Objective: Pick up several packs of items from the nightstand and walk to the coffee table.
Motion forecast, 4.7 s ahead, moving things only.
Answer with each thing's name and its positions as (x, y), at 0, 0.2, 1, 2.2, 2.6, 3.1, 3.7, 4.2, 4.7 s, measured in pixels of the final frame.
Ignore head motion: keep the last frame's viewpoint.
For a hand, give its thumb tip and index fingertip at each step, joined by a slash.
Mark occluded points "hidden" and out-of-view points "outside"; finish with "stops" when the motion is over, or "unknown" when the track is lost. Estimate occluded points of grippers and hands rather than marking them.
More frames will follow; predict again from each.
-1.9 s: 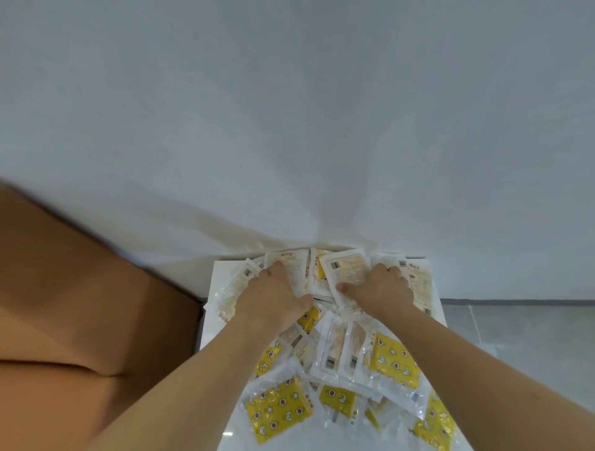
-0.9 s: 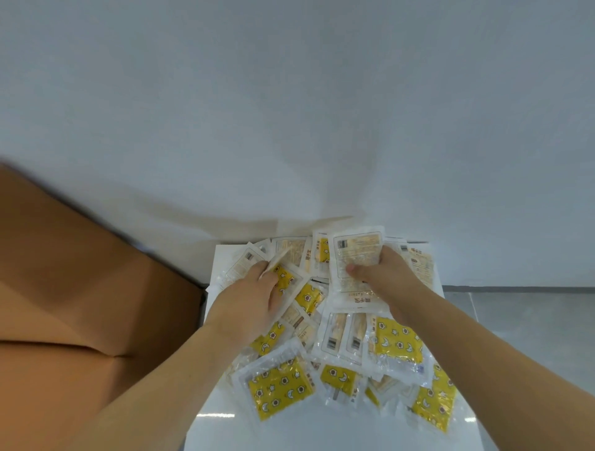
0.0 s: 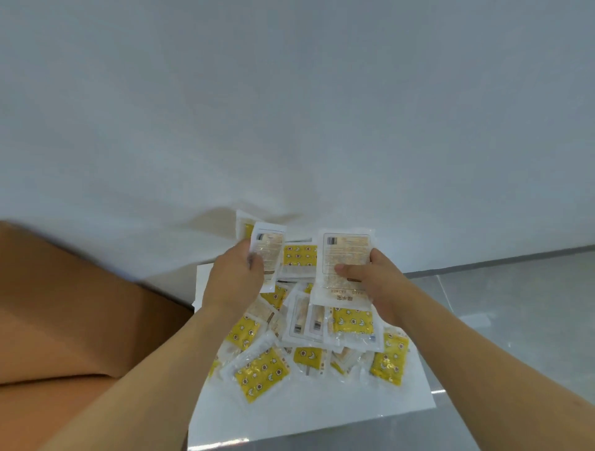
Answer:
bunch of white packs with beige labels: (264, 253) (310, 246) outside hidden hidden hidden hidden hidden hidden
bunch of white packs with beige labels: (344, 268) (399, 278) outside hidden hidden hidden hidden hidden hidden
left hand: (255, 251)/(261, 256) (300, 247)/(303, 248) outside unknown
right hand: (333, 270)/(341, 254) (387, 282)/(393, 264) outside unknown

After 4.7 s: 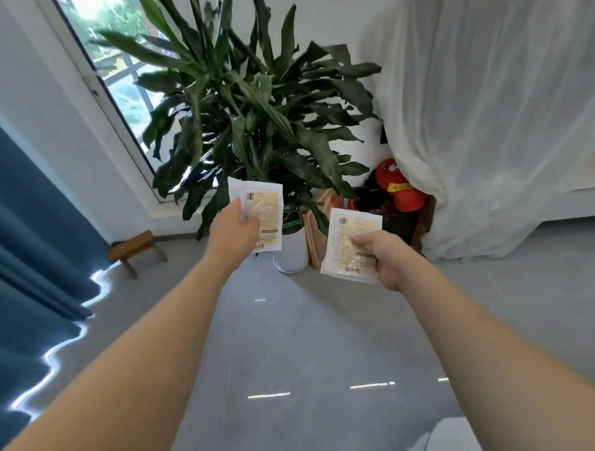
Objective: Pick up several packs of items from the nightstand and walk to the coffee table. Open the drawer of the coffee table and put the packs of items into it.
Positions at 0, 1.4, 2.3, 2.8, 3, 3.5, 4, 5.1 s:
bunch of white packs with beige labels: (260, 216) (479, 271) outside outside outside outside stops
bunch of white packs with beige labels: (352, 245) (506, 316) outside outside outside outside stops
white coffee table drawer: hidden outside outside hidden hidden hidden (584, 433) (593, 406)
left hand: (254, 212)/(257, 198) (476, 265)/(481, 266) outside outside outside outside (593, 410)/outside outside
right hand: (351, 243)/(348, 237) (507, 310)/(508, 312) outside outside outside outside (563, 412)/(582, 430) (571, 397)/(563, 399)

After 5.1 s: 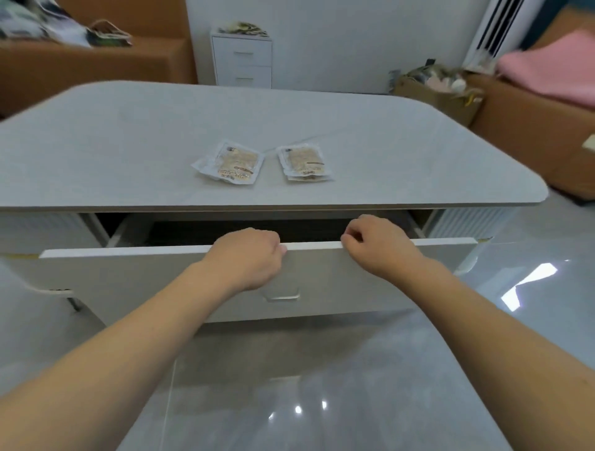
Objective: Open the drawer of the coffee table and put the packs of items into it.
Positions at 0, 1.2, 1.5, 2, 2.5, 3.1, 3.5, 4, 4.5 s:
bunch of white packs with beige labels: (233, 164) (239, 164) (247, 159) (256, 178) (308, 263) (340, 266) stops
bunch of white packs with beige labels: (304, 162) (300, 161) (298, 162) (335, 177) (387, 264) (387, 274) stops
white coffee table drawer: (270, 265) (278, 294) stops
left hand: (284, 241)/(271, 258) (235, 147)/(199, 147) (247, 159)/(229, 151) (258, 184)/(247, 168) (311, 258)/(305, 254) (344, 257)/(337, 246) (346, 259)/(342, 247) (392, 204)/(398, 195) outside
right hand: (342, 233)/(345, 243) (304, 149)/(332, 151) (285, 160)/(319, 157) (333, 178)/(347, 170) (386, 258)/(397, 257) (400, 268)/(400, 268) (395, 276)/(395, 274) (421, 241)/(424, 232) outside

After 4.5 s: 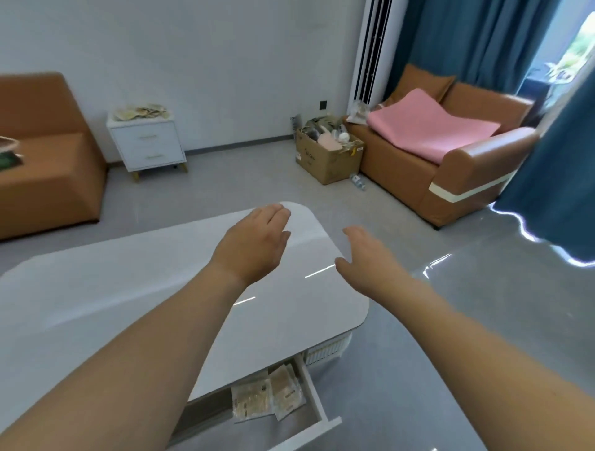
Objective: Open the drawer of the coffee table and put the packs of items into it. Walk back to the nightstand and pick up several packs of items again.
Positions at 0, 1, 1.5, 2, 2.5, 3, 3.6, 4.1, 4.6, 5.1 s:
left hand: (281, 235)/(281, 215) (304, 6)/outside outside outside outside outside outside (111, 6)/(105, 5) (118, 54)/(115, 57) (144, 98)/(132, 102)
right hand: (341, 256)/(344, 235) (372, 36)/(365, 19) (381, 18)/(374, 10) (359, 10)/(353, 3) (305, 0)/outside outside outside (140, 16)/(141, 14) (144, 57)/(147, 58) (156, 99)/(161, 103)

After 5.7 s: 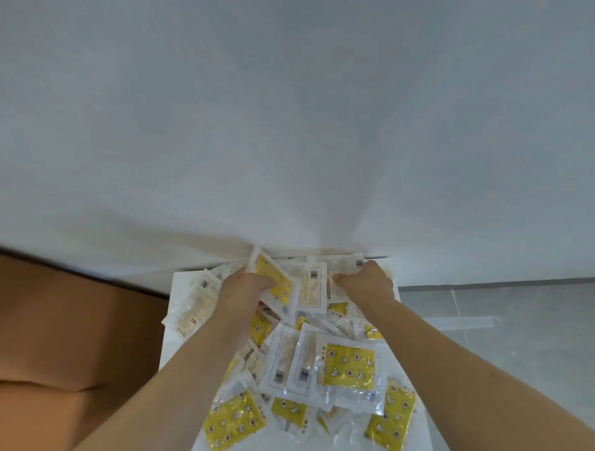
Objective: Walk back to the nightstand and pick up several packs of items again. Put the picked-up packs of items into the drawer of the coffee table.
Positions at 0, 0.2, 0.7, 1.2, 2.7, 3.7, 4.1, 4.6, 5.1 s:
bunch of yellow patterned packs: (273, 282) (264, 282) (301, 290) (302, 292) hidden hidden hidden hidden hidden
fanned bunch of white and beige packs: (342, 276) (343, 274) (379, 311) (357, 299) hidden hidden hidden hidden hidden
left hand: (273, 283)/(269, 280) (257, 281)/(252, 265) (291, 291)/(300, 265) (304, 300)/(303, 266) unknown
right hand: (331, 273)/(353, 274) (344, 270)/(354, 267) (389, 307)/(389, 301) (364, 289)/(379, 280) unknown

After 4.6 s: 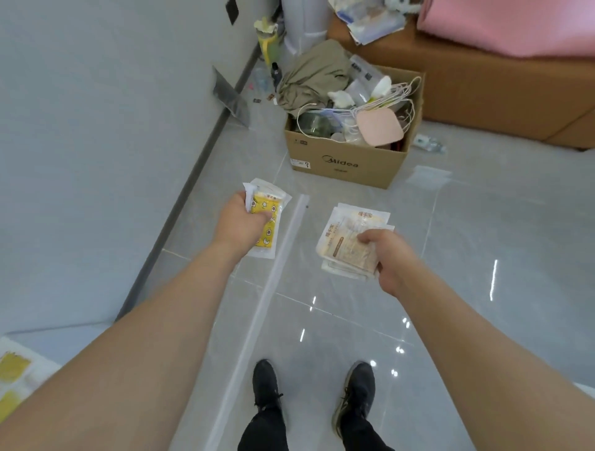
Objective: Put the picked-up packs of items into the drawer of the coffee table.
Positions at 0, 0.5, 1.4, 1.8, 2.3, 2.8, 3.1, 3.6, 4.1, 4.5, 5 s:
bunch of yellow patterned packs: (265, 219) (409, 171) outside outside outside outside outside outside outside outside outside
fanned bunch of white and beige packs: (354, 241) (489, 217) outside outside outside outside outside outside outside outside outside
left hand: (268, 210)/(261, 199) (416, 165)/(410, 153) outside outside outside outside outside outside outside outside outside
right hand: (358, 239)/(361, 229) (499, 218)/(497, 211) outside outside outside outside outside outside outside outside outside

